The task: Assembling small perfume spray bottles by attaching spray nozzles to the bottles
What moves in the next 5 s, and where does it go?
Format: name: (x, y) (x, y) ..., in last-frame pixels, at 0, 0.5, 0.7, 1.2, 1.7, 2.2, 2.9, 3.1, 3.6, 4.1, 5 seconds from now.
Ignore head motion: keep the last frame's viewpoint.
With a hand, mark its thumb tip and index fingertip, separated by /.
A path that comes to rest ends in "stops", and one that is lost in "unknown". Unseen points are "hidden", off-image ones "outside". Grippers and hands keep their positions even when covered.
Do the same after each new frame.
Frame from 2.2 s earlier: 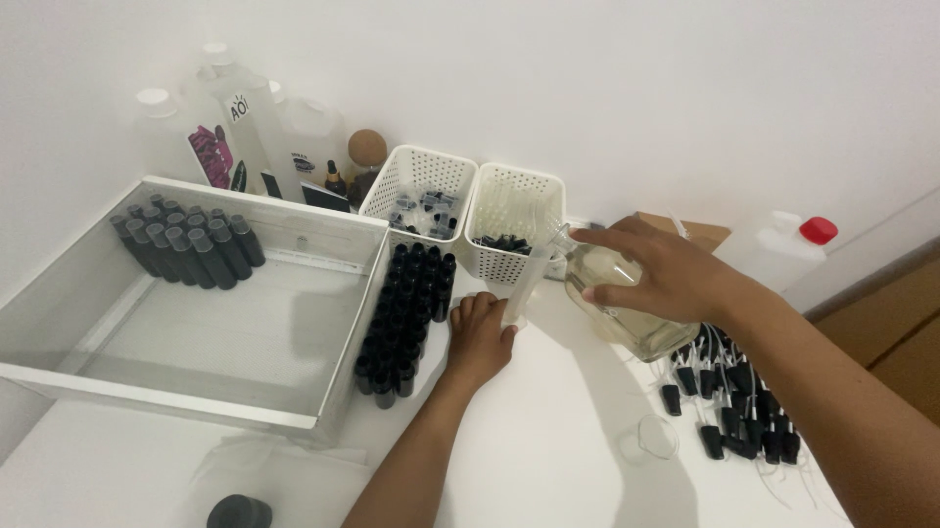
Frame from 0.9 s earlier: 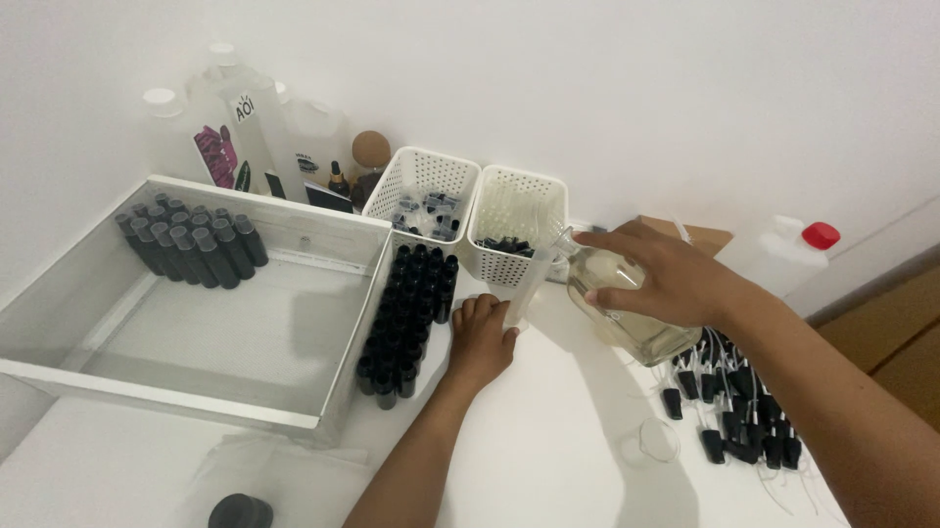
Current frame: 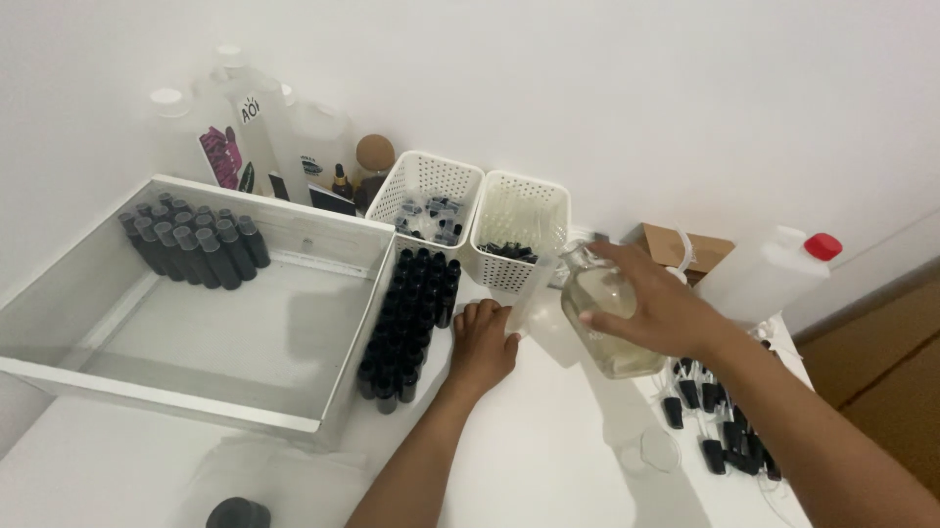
clear glass bottle of yellowish liquid: (607, 311) (576, 304) (581, 301) stops
plastic squeeze bottle with curved spout: (674, 279) (674, 279) (674, 279) (674, 279) (656, 304) (675, 297) (655, 318) (654, 318) (657, 314) (661, 313) (669, 312)
right hand: (586, 328)/(588, 253) (566, 320)/(587, 268) (575, 313)/(600, 262) (623, 303)/(651, 254) (627, 335)/(690, 286) (653, 322)/(681, 294) (635, 350)/(665, 292) (632, 349)/(667, 293) (636, 343)/(668, 292) (641, 340)/(671, 291) (651, 339)/(683, 288)

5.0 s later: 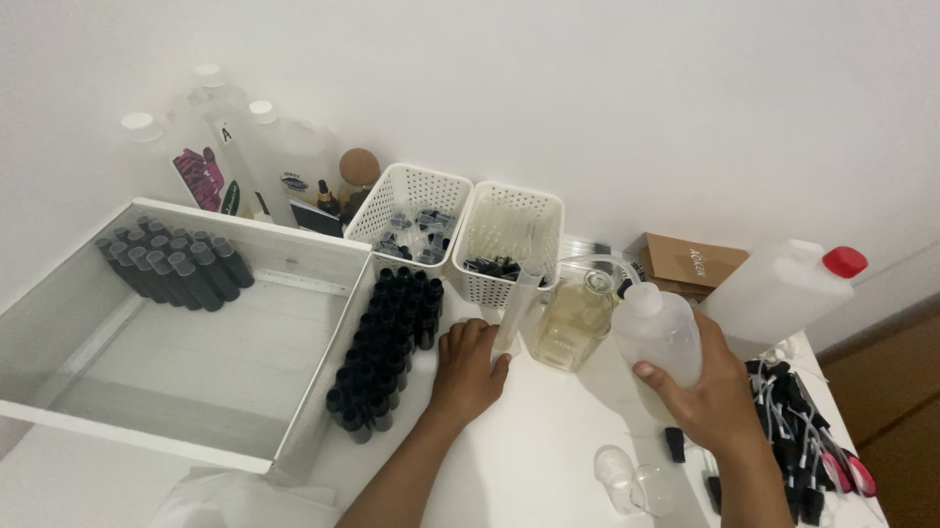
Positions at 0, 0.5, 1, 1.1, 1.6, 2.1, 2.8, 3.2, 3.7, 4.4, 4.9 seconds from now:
right hand: (644, 366)/(681, 309) (644, 366)/(681, 309) (642, 364)/(675, 309) (640, 366)/(675, 311) (639, 365)/(672, 310) (637, 365)/(672, 309) (636, 364)/(666, 310) (635, 365)/(671, 308) (634, 365)/(667, 314) (633, 371)/(666, 321) (625, 357)/(672, 331)

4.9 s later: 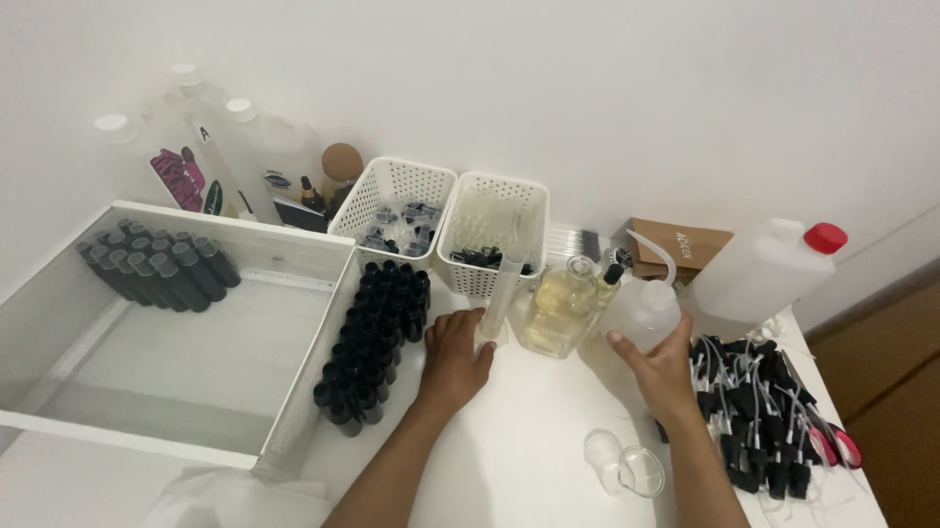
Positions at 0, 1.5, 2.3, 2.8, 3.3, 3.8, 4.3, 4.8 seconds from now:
plastic squeeze bottle with curved spout: (636, 323) (447, 353) stops
clear graduated cylinder: (499, 299) (513, 282) (576, 306) (560, 303) (553, 304) stops
small glass beaker: (633, 472) (477, 310) (508, 318) stops
left hand: (488, 343)/(483, 313) (482, 337)/(453, 301) (509, 350)/(483, 316) stops
right hand: (611, 341)/(657, 313) (496, 285)/(519, 274) (593, 321)/(581, 291) (574, 316)/(559, 290) (559, 318)/(550, 294) (559, 312)/(547, 292) (558, 309)/(548, 290) (560, 304)/(550, 286)

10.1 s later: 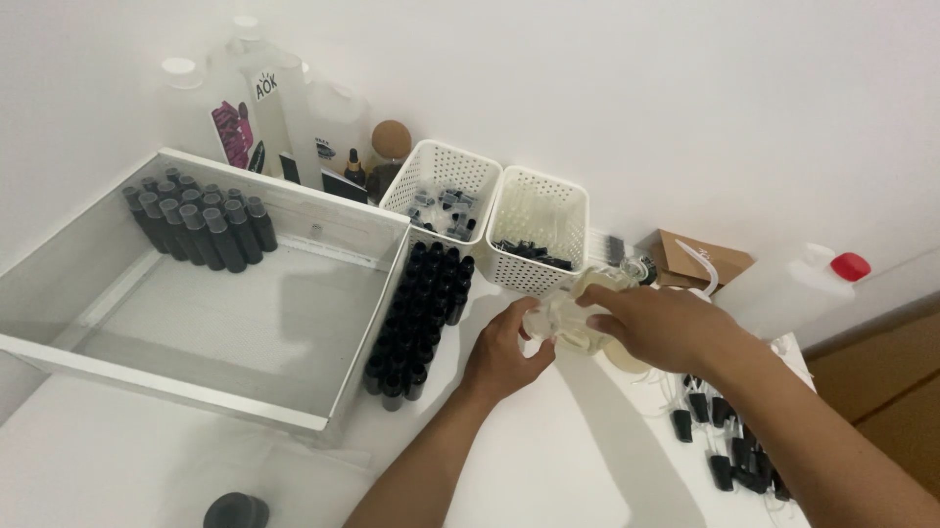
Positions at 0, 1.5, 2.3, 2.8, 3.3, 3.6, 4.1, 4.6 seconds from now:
clear graduated cylinder: (585, 312) (573, 285) stops
small glass beaker: (546, 317) (523, 310) (593, 341) (608, 339) (608, 335) (609, 334) (603, 338) (657, 284)
small black perfume bottle: hidden hidden hidden (376, 397) (449, 419) (508, 314) (526, 254) (534, 250)
left hand: (549, 343)/(535, 304) (538, 334)/(513, 297) (599, 375)/(581, 321) (395, 401)/(391, 373) (439, 425)/(429, 414) (523, 324)/(515, 307) (530, 244)/(536, 225) (540, 247)/(532, 228)
right hand: (602, 314)/(587, 306) (662, 310)/(672, 319) (595, 362)/(589, 323) (606, 362)/(606, 320) (605, 356)/(603, 318) (606, 354)/(604, 318) (601, 353)/(599, 320) (660, 296)/(668, 243)

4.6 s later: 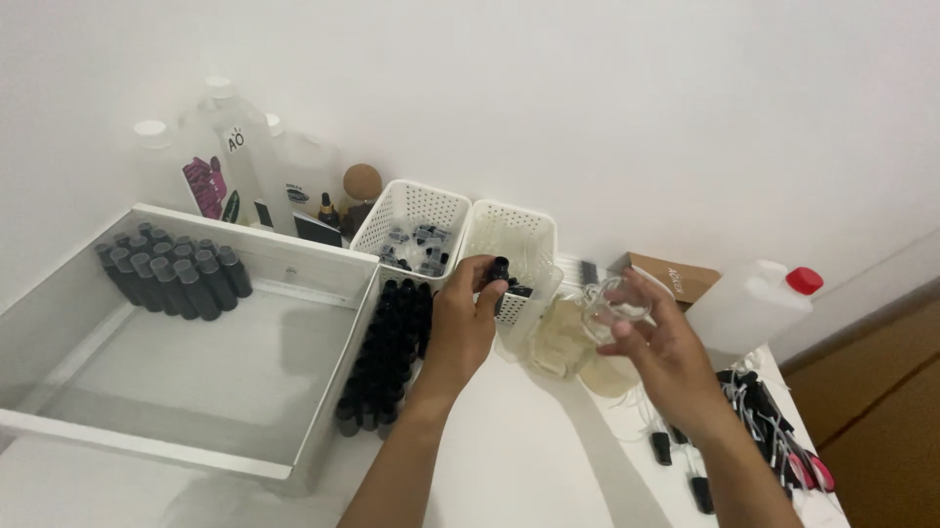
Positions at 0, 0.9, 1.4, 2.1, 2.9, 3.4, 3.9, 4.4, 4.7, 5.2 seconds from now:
small glass beaker: (614, 309) (564, 243) (557, 246) stops
small black perfume bottle: (496, 283) (518, 277) stops
left hand: (501, 280)/(494, 262) (518, 286)/(520, 249) (520, 288)/(524, 252) stops
right hand: (616, 322)/(623, 269) (568, 259)/(565, 211) (564, 259)/(558, 213) (555, 261)/(546, 216) (563, 261)/(548, 217) (564, 263)/(543, 218) (565, 261)/(542, 216) stops

